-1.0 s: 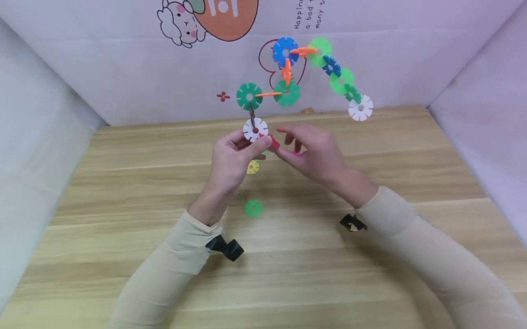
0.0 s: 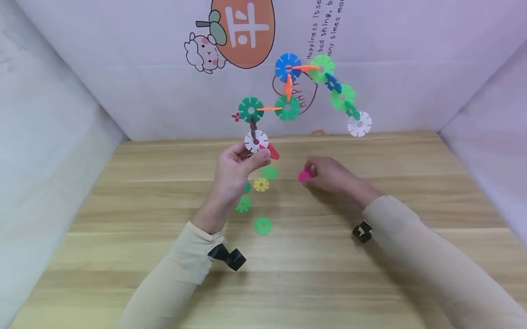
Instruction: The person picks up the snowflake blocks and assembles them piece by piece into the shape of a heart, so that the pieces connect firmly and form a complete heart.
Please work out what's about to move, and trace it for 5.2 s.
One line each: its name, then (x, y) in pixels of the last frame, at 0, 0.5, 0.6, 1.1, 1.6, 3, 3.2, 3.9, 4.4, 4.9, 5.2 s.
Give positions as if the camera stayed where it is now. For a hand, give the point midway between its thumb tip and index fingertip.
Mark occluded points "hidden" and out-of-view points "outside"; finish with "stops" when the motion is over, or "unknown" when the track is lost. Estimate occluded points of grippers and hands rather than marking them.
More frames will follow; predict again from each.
multicolored chain of snowflake blocks: (288, 69) (284, 64) (286, 63) (295, 57) (303, 60) (297, 64) (280, 56) (276, 61) (273, 60) (287, 61) (292, 60)
brown snowflake block: (253, 127) (250, 126) (251, 127) (258, 126) (262, 128) (256, 124) (245, 121) (240, 122) (238, 121) (250, 123) (254, 125)
white snowflake block: (256, 142) (254, 140) (254, 141) (264, 140) (266, 142) (258, 138) (248, 135) (244, 137) (242, 135) (253, 137) (257, 138)
red snowflake block: (272, 152) (270, 150) (271, 152) (281, 150) (282, 153) (271, 149) (262, 145) (258, 147) (256, 145) (267, 147) (272, 146)
pink snowflake block: (306, 176) (294, 170) (295, 164) (298, 160) (297, 161) (285, 158) (276, 152) (270, 155) (269, 153) (280, 154) (284, 155)
light green snowflake block: (270, 173) (270, 173) (270, 173) (270, 173) (270, 173) (270, 173) (270, 173) (270, 173) (275, 173) (299, 166) (298, 165)
left hand: (273, 147) (271, 146) (272, 146) (280, 146) (285, 149) (275, 144) (266, 141) (260, 142) (259, 141) (269, 142) (274, 144)
right hand: (311, 178) (301, 176) (301, 171) (303, 167) (299, 169) (288, 173) (288, 175) (279, 173) (285, 175) (309, 170) (308, 170)

